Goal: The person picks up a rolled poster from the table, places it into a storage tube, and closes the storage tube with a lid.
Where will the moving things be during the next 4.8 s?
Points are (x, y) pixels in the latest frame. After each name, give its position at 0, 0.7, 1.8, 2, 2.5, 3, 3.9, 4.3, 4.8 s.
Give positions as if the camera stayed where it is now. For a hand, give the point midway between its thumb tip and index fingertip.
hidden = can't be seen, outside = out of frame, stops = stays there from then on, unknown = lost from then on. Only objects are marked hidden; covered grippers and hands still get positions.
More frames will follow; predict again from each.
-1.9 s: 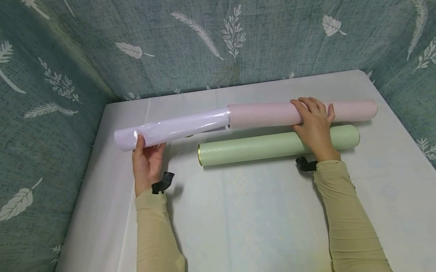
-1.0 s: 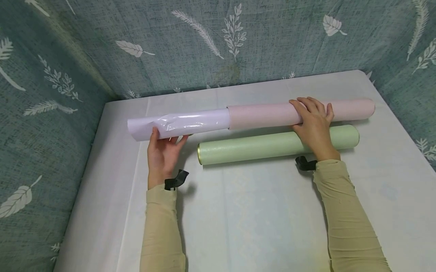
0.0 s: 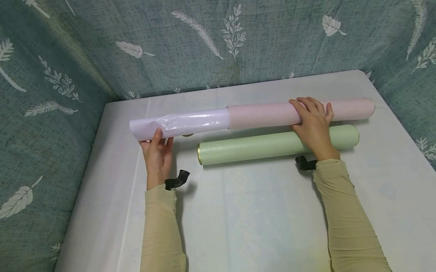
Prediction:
rolled white glossy poster: (180, 124) (180, 123) (183, 122) (184, 122) (187, 121) (190, 120) (195, 119) (197, 119) (199, 119)
left hand: (148, 128) (144, 127) (146, 125) (147, 124) (151, 124) (155, 124) (162, 123) (163, 122) (167, 122)

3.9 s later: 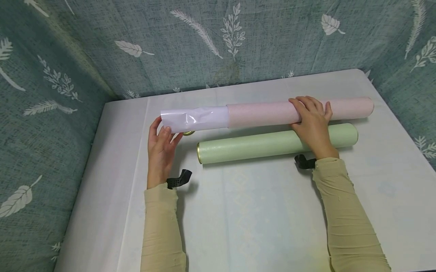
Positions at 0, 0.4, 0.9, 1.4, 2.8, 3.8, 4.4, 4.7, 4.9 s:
rolled white glossy poster: (195, 119) (196, 119) (199, 118) (200, 118) (207, 118) (210, 118) stops
left hand: (161, 123) (163, 122) (167, 122) (170, 121) (182, 121) (189, 122) (194, 124) (197, 129) (197, 128)

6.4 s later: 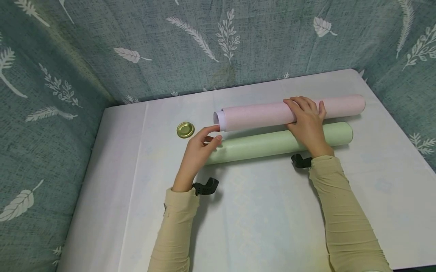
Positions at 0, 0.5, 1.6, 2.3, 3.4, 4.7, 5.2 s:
gold metal lid: (185, 130) (185, 130) (185, 130) (185, 130) (184, 129) (187, 143) (186, 143)
left hand: (216, 132) (221, 133) (224, 134) (212, 132) (178, 131) (180, 144) (180, 141)

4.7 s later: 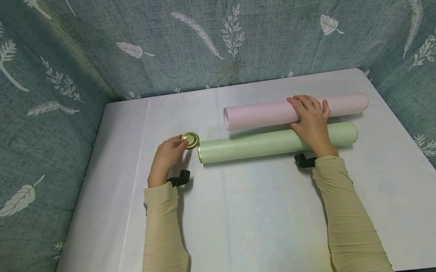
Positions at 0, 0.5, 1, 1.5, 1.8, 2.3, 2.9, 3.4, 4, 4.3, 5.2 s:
gold metal lid: (190, 141) (190, 141) (192, 142) (192, 143) (190, 144) (186, 140) (182, 137) (182, 137) (182, 135) (184, 133) (200, 125)
left hand: (183, 141) (183, 139) (187, 140) (187, 143) (187, 143) (183, 138) (182, 136) (180, 141) (182, 139) (182, 129) (199, 121)

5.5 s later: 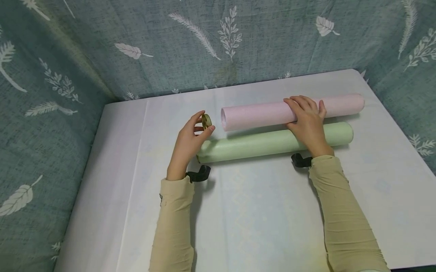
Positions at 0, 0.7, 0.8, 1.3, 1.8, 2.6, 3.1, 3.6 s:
pink storage tube: (292, 112) (293, 111) (293, 111) (293, 112) (293, 111) (278, 110) (259, 112) hidden
gold metal lid: (206, 122) (218, 117) (220, 116) (222, 115) (222, 115) (207, 116) (188, 119) hidden
left hand: (204, 118) (216, 114) (216, 114) (219, 115) (220, 115) (207, 123) (189, 126) unknown

